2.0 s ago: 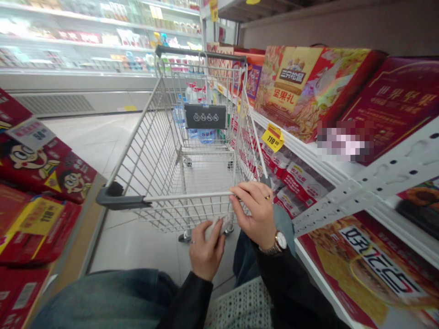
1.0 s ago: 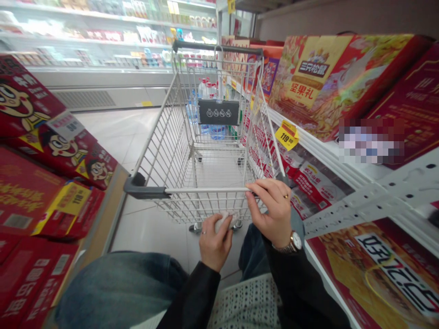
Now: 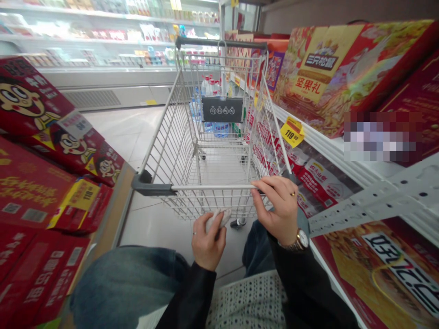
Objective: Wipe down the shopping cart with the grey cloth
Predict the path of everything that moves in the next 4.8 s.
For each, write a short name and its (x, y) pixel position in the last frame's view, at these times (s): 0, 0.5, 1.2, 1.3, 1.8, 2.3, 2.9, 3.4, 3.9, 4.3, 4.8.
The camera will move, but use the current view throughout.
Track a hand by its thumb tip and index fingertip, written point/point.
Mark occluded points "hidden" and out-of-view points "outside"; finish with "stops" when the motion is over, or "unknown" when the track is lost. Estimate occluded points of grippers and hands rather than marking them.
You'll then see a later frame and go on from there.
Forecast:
grey cloth: (215, 220) (214, 221) (207, 220) (210, 222) (211, 224) (210, 221) (210, 224) (207, 222) (204, 222) (202, 222) (201, 224)
left hand: (220, 226)/(223, 215) (218, 226)/(220, 216) (213, 226)/(214, 216) (214, 226)/(215, 217) (214, 228)/(217, 218) (211, 228)/(214, 216) (212, 227)/(213, 219) (211, 227)/(212, 217) (209, 227)/(210, 218) (206, 228)/(208, 218) (204, 228)/(205, 219)
right hand: (257, 192)/(253, 185) (258, 193)/(255, 186) (260, 193)/(258, 187) (261, 192)/(260, 186) (263, 192)/(262, 187) stops

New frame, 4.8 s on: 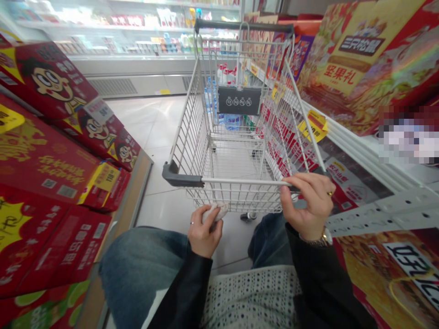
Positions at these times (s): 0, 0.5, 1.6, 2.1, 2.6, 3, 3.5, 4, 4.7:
grey cloth: (214, 213) (210, 212) (200, 212) (196, 213) (189, 211) (188, 211) (188, 211) (188, 214) (185, 210)
left hand: (216, 217)/(218, 209) (213, 218)/(213, 209) (203, 216)/(201, 208) (199, 217)/(198, 208) (194, 216)/(191, 207) (192, 215)/(189, 206) (190, 213)/(185, 204) (188, 213)/(183, 205) (187, 212)/(181, 203)

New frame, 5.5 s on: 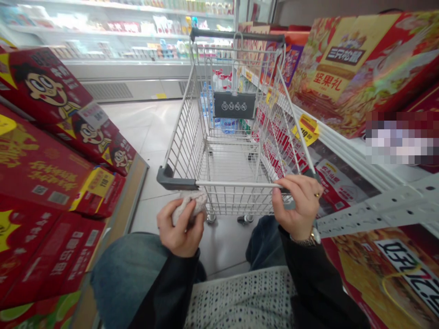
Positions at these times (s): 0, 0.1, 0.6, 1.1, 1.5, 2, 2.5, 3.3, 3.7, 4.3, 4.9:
grey cloth: (189, 208) (195, 208) (204, 208) (211, 208) (214, 206) (222, 209) (218, 205) (229, 210) (237, 200) (237, 207) (241, 210)
left hand: (197, 213)/(193, 205) (200, 214)/(197, 206) (207, 214)/(206, 207) (215, 214)/(217, 206) (217, 215)/(221, 206) (224, 215)/(230, 208) (221, 213)/(226, 206) (230, 217)/(237, 209) (237, 207)/(245, 199) (239, 213)/(248, 207) (243, 216)/(253, 208)

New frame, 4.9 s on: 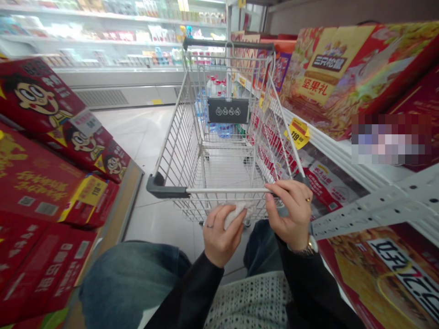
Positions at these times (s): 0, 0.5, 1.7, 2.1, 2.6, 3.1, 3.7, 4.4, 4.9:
grey cloth: (234, 215) (236, 215) (237, 203) (244, 203) (249, 205) (255, 203) (263, 202) (260, 207) (261, 207)
left hand: (237, 221)/(245, 212) (238, 221)/(246, 212) (240, 209)/(247, 199) (245, 211)/(254, 201) (249, 212)/(259, 204) (254, 210)/(264, 202) (262, 211)/(273, 202) (270, 213)/(279, 206) (274, 214)/(282, 206)
right hand: (270, 196)/(267, 188) (276, 196)/(276, 182) (271, 183)/(267, 172) (269, 187)/(263, 175) (281, 190)/(267, 179) (287, 185)/(280, 177) (287, 187)/(277, 180) (289, 186)/(277, 180) (291, 188)/(279, 186)

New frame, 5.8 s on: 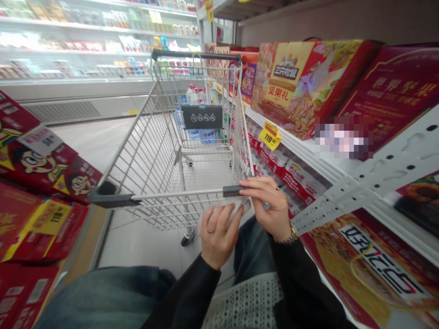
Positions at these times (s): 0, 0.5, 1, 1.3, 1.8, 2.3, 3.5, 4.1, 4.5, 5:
grey cloth: (232, 208) (206, 208) (196, 206) (206, 217) (202, 218) (195, 217) (184, 223) (180, 220) (182, 220) (172, 220)
left hand: (235, 220)/(244, 210) (212, 217)/(214, 208) (204, 216)/(204, 206) (212, 222)/(215, 214) (205, 222)/(209, 214) (198, 220)/(201, 212) (189, 227)/(190, 218) (186, 225)/(186, 216) (188, 224)/(188, 215) (182, 225)/(177, 215)
right hand: (254, 193)/(240, 195) (252, 195)/(242, 187) (242, 194)/(235, 183) (216, 197)/(208, 187) (225, 199)/(213, 184) (226, 199)/(213, 183) (225, 200)/(215, 185) stops

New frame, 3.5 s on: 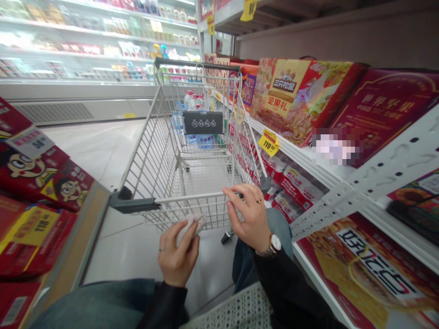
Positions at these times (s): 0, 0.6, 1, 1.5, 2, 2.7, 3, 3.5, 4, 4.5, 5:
grey cloth: (189, 228) (185, 225) (187, 226) (177, 225) (172, 220) (177, 231) (167, 226) (164, 231) (152, 235) (149, 236) (147, 236)
left hand: (193, 233)/(195, 223) (190, 230)/(192, 221) (193, 230)/(194, 220) (186, 230)/(183, 220) (180, 228)/(175, 217) (182, 235)/(183, 226) (175, 234)/(172, 224) (172, 236)/(166, 227) (161, 237)/(155, 231) (155, 239)/(148, 234) (149, 240)/(140, 236)

